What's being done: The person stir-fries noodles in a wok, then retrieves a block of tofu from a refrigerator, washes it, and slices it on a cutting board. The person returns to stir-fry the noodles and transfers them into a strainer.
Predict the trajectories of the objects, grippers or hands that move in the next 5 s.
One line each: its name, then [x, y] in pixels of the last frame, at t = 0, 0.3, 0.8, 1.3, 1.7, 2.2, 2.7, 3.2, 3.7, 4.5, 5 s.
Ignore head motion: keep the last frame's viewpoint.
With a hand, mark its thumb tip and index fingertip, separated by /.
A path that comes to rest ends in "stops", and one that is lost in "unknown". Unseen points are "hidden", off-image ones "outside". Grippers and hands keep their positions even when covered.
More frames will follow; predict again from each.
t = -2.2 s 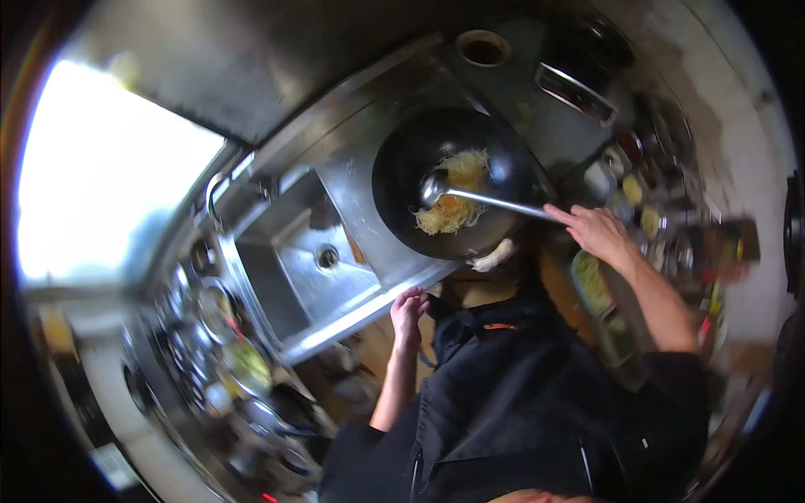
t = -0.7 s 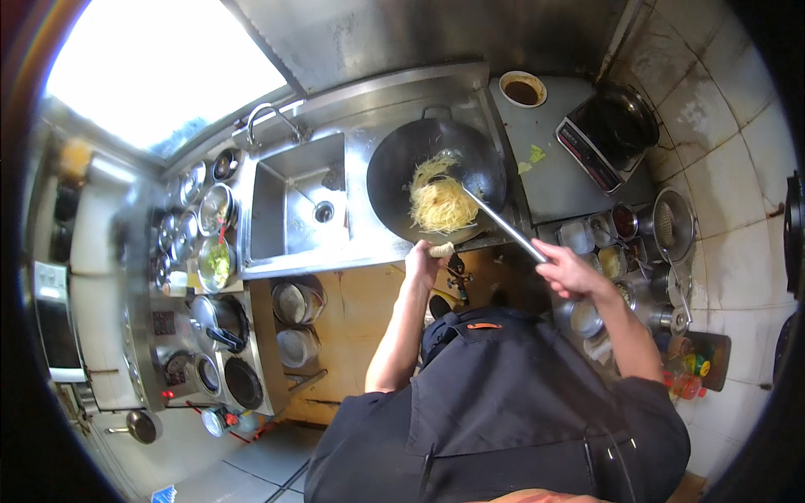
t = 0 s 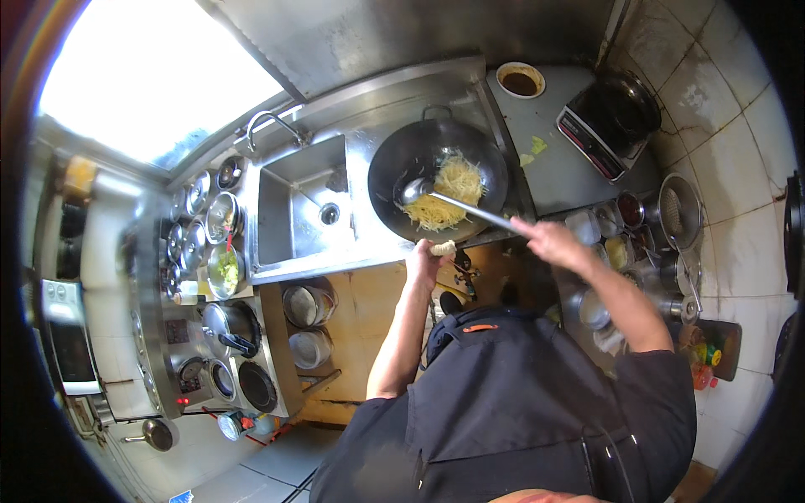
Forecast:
long metal ladle: [465, 206] [507, 203] [479, 220] [474, 209] stops
left hand: [431, 239]/[436, 239] [442, 242]/[443, 240] [430, 242]/[431, 242] [434, 243]/[435, 242] [438, 244]/[438, 242] [414, 272]/[424, 273] [380, 340]/[383, 342] [435, 359]/[434, 353] [413, 433]/[412, 429] [310, 498]/[298, 499] outside
right hand: [530, 243]/[512, 218] [542, 265]/[541, 234] [524, 279]/[516, 245] [521, 272]/[513, 237] [513, 275]/[509, 241] [529, 271]/[537, 254] [583, 358]/[590, 351] [596, 343]/[603, 338] [595, 348]/[608, 335] [423, 356]/[425, 351] [282, 389]/[280, 387]

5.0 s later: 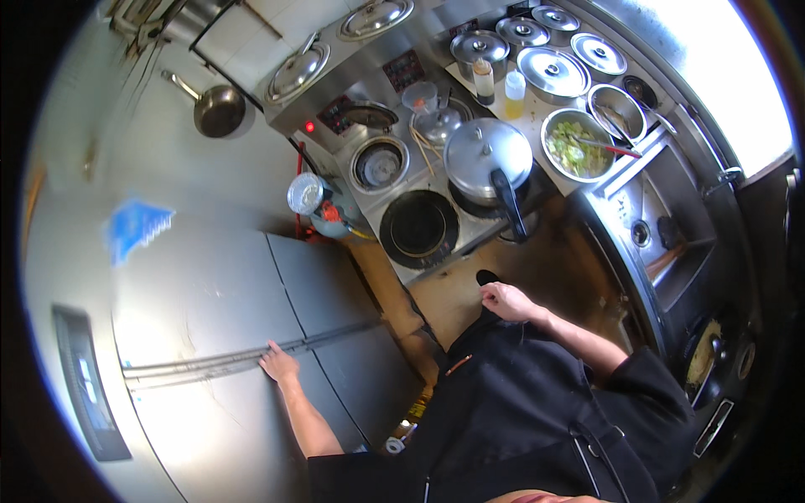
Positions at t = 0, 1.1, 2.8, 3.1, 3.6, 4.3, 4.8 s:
steel refrigerator door: [226, 434] outside outside stops
left hand: [288, 359]/[267, 341] [505, 407]/[499, 408] [256, 482]/[250, 484] [260, 487]/[250, 489] [251, 481]/[247, 486] [241, 479]/[235, 483] [240, 474]/[235, 476]
right hand: [486, 300]/[482, 292] [399, 278]/[394, 277] [272, 400]/[267, 405] [235, 449]/[229, 456] [239, 470]/[236, 467] [225, 408]/[221, 408] [228, 422]/[229, 417]

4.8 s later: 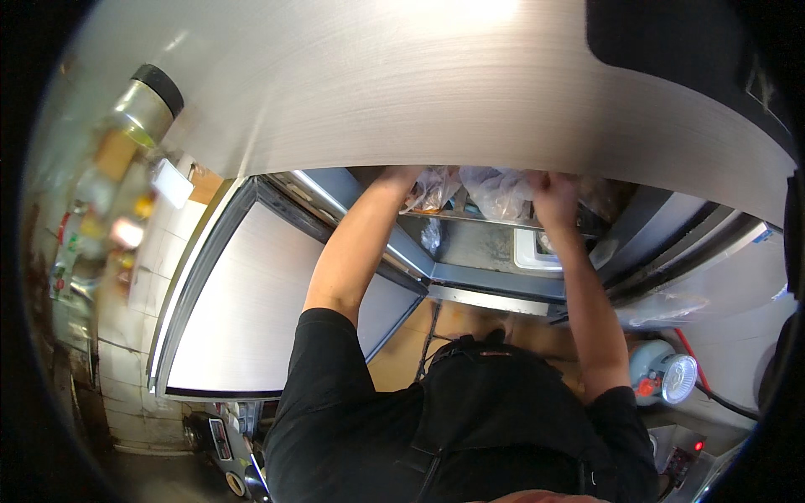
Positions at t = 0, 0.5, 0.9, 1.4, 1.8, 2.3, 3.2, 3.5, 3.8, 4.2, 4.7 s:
clear plastic bag: hidden hidden hidden [430, 202] [428, 202] [511, 204] [539, 177] [539, 177] [539, 177] hidden hidden
brown tofu blocks: hidden hidden hidden hidden [476, 237] [409, 239] [400, 218] [397, 211] [394, 205] [464, 310] [507, 387]
left hand: [432, 125]/[429, 112] [416, 125]/[414, 112] [423, 155]/[422, 140] [418, 194]/[412, 178] [422, 224]/[411, 201] [403, 222]/[405, 212] [429, 129]/[422, 109] [412, 134]/[409, 112] [396, 174]/[401, 164] [476, 298]/[486, 298] [519, 372]/[515, 391]
right hand: [520, 172]/[527, 170] [492, 134]/[498, 125] [499, 138]/[501, 126] [454, 218]/[444, 203] [466, 236]/[466, 201] [587, 161]/[582, 158] [464, 162]/[461, 147] [469, 163]/[468, 149] [459, 170]/[457, 149] [478, 318]/[485, 305] [507, 405]/[522, 394]

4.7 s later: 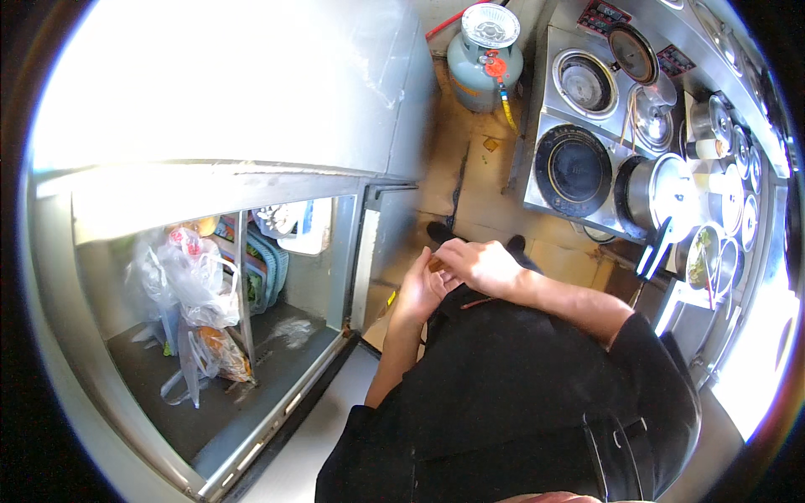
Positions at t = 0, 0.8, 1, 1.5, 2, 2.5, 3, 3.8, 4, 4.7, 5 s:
steel refrigerator door: [308, 446] [308, 446] [308, 446] [308, 446] [308, 446] [308, 446] [354, 468] [273, 334] stops
brown tofu blocks: [438, 265] [574, 189] [578, 202] [564, 196] [542, 165] [508, 305] [469, 439] [499, 403] [475, 433] [452, 470] [466, 467]
small brown food piece: [491, 145] [491, 145] [483, 142] [474, 188] [449, 211] hidden hidden [553, 316] [529, 317] [364, 420] hidden
left hand: [425, 247]/[451, 249] [480, 165]/[479, 164] [484, 150]/[484, 148] [476, 192]/[474, 188] [460, 212]/[456, 210] [504, 301]/[503, 290] [461, 423]/[459, 419] [496, 403]/[491, 392] [471, 432]/[468, 427] [448, 472]/[444, 472] [467, 473]/[461, 467]
right hand: [457, 269]/[444, 253] [580, 182]/[580, 189] [580, 193]/[588, 199] [565, 192]/[572, 194] [545, 164]/[552, 164] [516, 313]/[512, 302] [545, 310]/[551, 323] [538, 310]/[541, 313] [511, 317]/[513, 317] [352, 422]/[357, 422] [317, 450]/[318, 445]

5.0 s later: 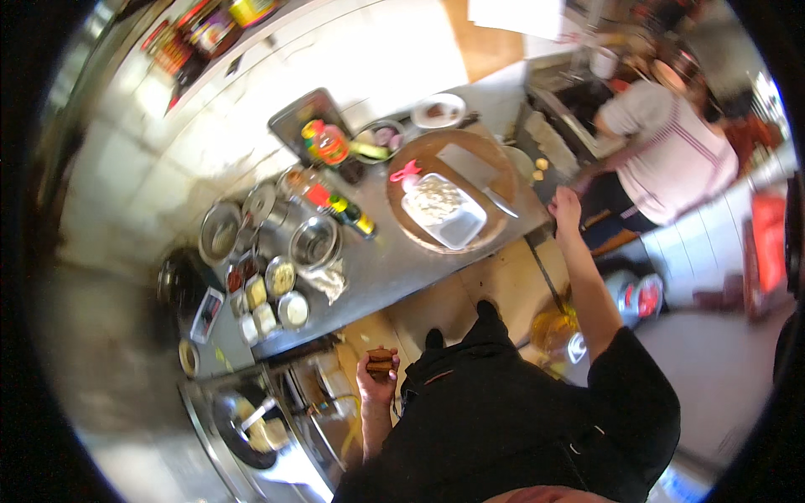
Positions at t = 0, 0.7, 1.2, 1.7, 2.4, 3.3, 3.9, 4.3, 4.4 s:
brown tofu blocks: [380, 363] [404, 459] outside outside outside outside outside outside outside
left hand: [365, 354]/[377, 346] [394, 459]/[390, 451] outside outside outside outside outside outside outside
right hand: [559, 189]/[555, 189] [408, 367]/[407, 364] [339, 475]/[335, 471] [274, 493]/[265, 488] outside outside [259, 496]/[264, 499] [334, 479]/[332, 472] [341, 476]/[338, 468]

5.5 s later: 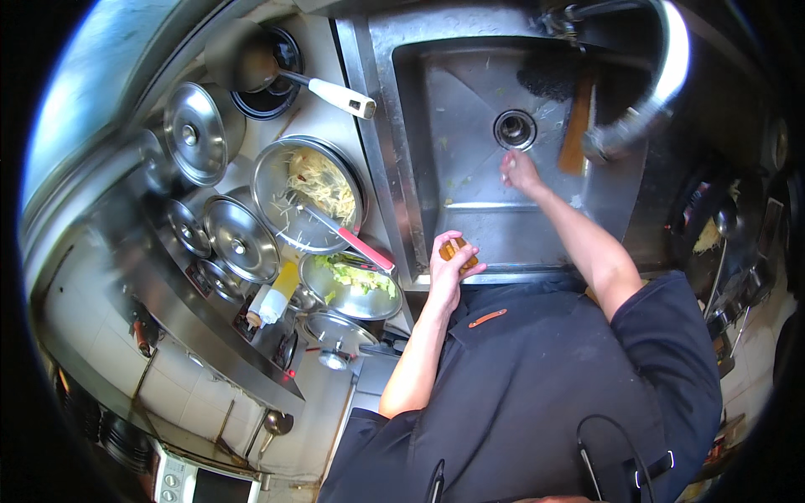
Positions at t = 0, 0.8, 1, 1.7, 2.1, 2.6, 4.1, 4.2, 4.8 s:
brown tofu blocks: [458, 253] [561, 293] [618, 348] [648, 372] [664, 385] [662, 385] [658, 398] [659, 399] [665, 407]
clump of pale food scraps: [511, 166] [618, 324] [603, 346] [607, 416] hidden hidden hidden hidden hidden
left hand: [471, 246]/[461, 233] [538, 239]/[545, 218] [604, 298]/[611, 285] [650, 334]/[652, 328] [662, 354]/[664, 347] [659, 357]/[663, 347] [688, 343]/[689, 336] [688, 343]/[689, 337] [655, 334]/[655, 326]
right hand: [504, 165]/[504, 161] [626, 323]/[624, 317] [609, 345]/[608, 341] [600, 420]/[601, 416] [614, 373]/[612, 368] [625, 367]/[626, 359] [651, 384]/[654, 384] [652, 385]/[655, 385] [665, 369]/[672, 361]

